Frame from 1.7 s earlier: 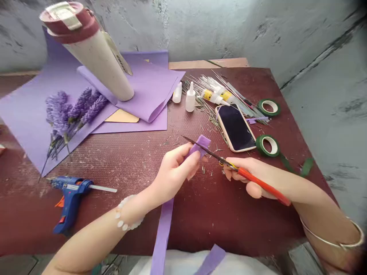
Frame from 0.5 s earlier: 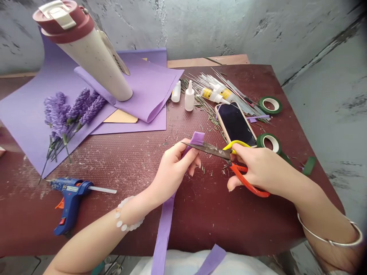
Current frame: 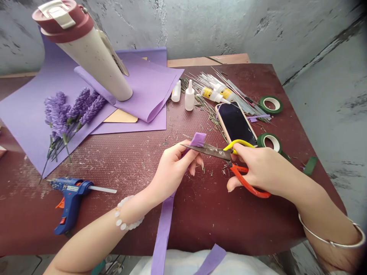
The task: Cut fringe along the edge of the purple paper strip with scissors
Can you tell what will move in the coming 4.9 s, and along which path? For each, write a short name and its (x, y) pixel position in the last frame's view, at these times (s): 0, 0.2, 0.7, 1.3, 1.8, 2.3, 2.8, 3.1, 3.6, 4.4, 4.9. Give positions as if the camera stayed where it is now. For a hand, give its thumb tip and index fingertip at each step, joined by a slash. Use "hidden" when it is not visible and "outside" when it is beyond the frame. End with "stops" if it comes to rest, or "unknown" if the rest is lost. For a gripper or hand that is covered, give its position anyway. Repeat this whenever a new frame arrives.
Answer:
red and yellow scissors: (230, 157) (231, 158) (231, 159) (232, 160) (234, 163) (235, 165) (234, 166) (235, 166) (235, 161) (230, 163) (231, 164)
left hand: (205, 146)/(198, 159) (206, 146)/(200, 161) (205, 146)/(199, 160) (206, 147)/(198, 161) (203, 140)/(203, 160) (203, 143)/(204, 164) (203, 142)/(204, 161) (202, 142)/(204, 161) (197, 143)/(194, 159) (202, 151)/(194, 168) (203, 150)/(193, 166)
right hand: (215, 178)/(238, 164) (216, 177)/(240, 166) (218, 173)/(243, 167) (225, 172)/(242, 173) (230, 183)/(244, 175) (227, 194)/(242, 175) (227, 188)/(242, 176) (227, 187)/(243, 176) (229, 192)/(233, 171) (219, 194)/(235, 171) (216, 187)/(241, 174)

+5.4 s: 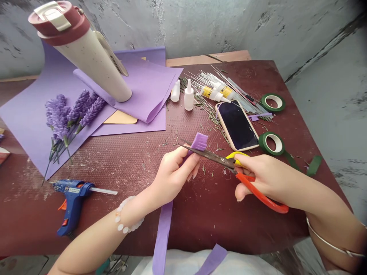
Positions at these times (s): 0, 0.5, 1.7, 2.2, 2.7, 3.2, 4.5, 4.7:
left hand: (205, 151)/(194, 168) (202, 144)/(205, 166) (207, 151)/(204, 166) (210, 150)/(206, 165) (214, 153)/(208, 170) (212, 152)/(207, 168) (204, 150)/(197, 164) (204, 150)/(197, 164)
right hand: (222, 189)/(246, 180) (233, 191)/(249, 181) (234, 189)/(246, 186) (232, 188)/(244, 184) (230, 201)/(243, 179) (228, 195)/(242, 183) (223, 192)/(242, 171) (222, 191)/(239, 172)

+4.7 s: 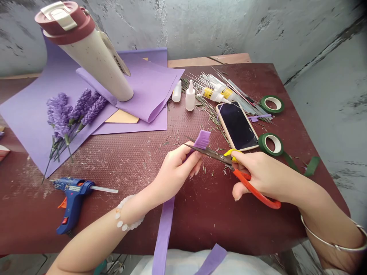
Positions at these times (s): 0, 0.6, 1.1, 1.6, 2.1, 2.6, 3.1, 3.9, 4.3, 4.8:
red and yellow scissors: (232, 163) (233, 165) (232, 163) (239, 167) (239, 167) (237, 166) (235, 167) (233, 165) (235, 165) (231, 161)
left hand: (205, 149)/(198, 163) (205, 149)/(198, 163) (206, 148)/(198, 163) (209, 145)/(205, 166) (210, 144)/(207, 164) (209, 153)/(207, 164) (203, 144)/(203, 165) (203, 144)/(201, 164) (207, 147)/(205, 161) (203, 147)/(193, 159)
right hand: (222, 190)/(239, 172) (224, 188)/(240, 177) (224, 178)/(236, 178) (233, 186)/(244, 185) (235, 188)/(249, 180) (233, 194)/(238, 180) (231, 200)/(238, 181) (228, 186)/(243, 182) (231, 191)/(239, 178) (223, 193)/(235, 171)

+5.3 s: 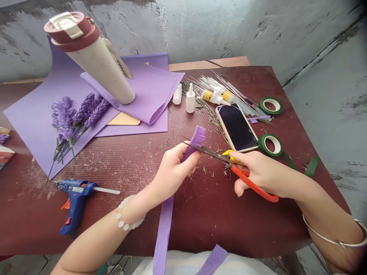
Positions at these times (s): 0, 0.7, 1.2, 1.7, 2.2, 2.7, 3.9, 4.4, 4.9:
red and yellow scissors: (231, 162) (238, 162) (236, 166) (236, 166) (235, 165) (230, 161) (229, 162) (231, 165) (233, 167)
left hand: (203, 152)/(196, 161) (208, 144)/(206, 160) (212, 147)/(207, 165) (211, 147)/(206, 165) (210, 145)/(204, 162) (201, 148)/(192, 158) (201, 151)/(191, 161) (202, 143)/(199, 162) (205, 144)/(202, 161)
right hand: (224, 191)/(238, 174) (234, 183)/(244, 178) (231, 192)/(242, 179) (231, 188)/(242, 180) (233, 191)/(233, 179) (223, 192)/(234, 172) (224, 173)/(232, 176) unknown

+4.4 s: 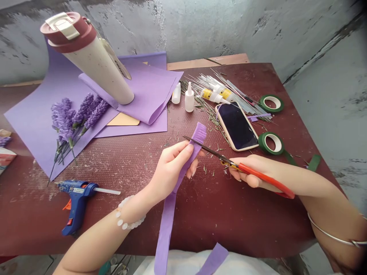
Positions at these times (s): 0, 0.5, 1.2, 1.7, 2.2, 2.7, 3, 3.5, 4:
left hand: (202, 143)/(199, 161) (204, 143)/(201, 161) (205, 145)/(203, 160) (198, 140)/(189, 157) (198, 149)/(193, 162) (199, 149)/(194, 164) (198, 149)/(193, 165) (201, 148)/(194, 165) (205, 146)/(205, 164)

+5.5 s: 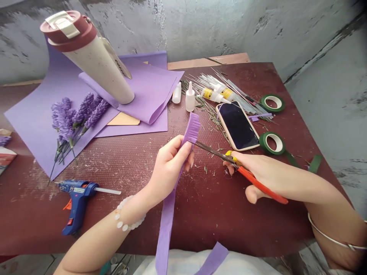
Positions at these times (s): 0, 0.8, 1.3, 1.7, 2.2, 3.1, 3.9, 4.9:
left hand: (197, 141)/(191, 156) (204, 150)/(198, 160) (204, 148)/(196, 159) (203, 147)/(198, 157) (206, 144)/(204, 161) (205, 143)/(203, 159) (209, 145)/(205, 164) (208, 146)/(203, 163)
right hand: (233, 195)/(235, 173) (225, 193)/(240, 171) (227, 179)/(235, 175) (227, 174)/(234, 176) (233, 196)/(242, 179) (228, 186)/(239, 185) (228, 195)/(240, 180) (230, 194)/(238, 179)

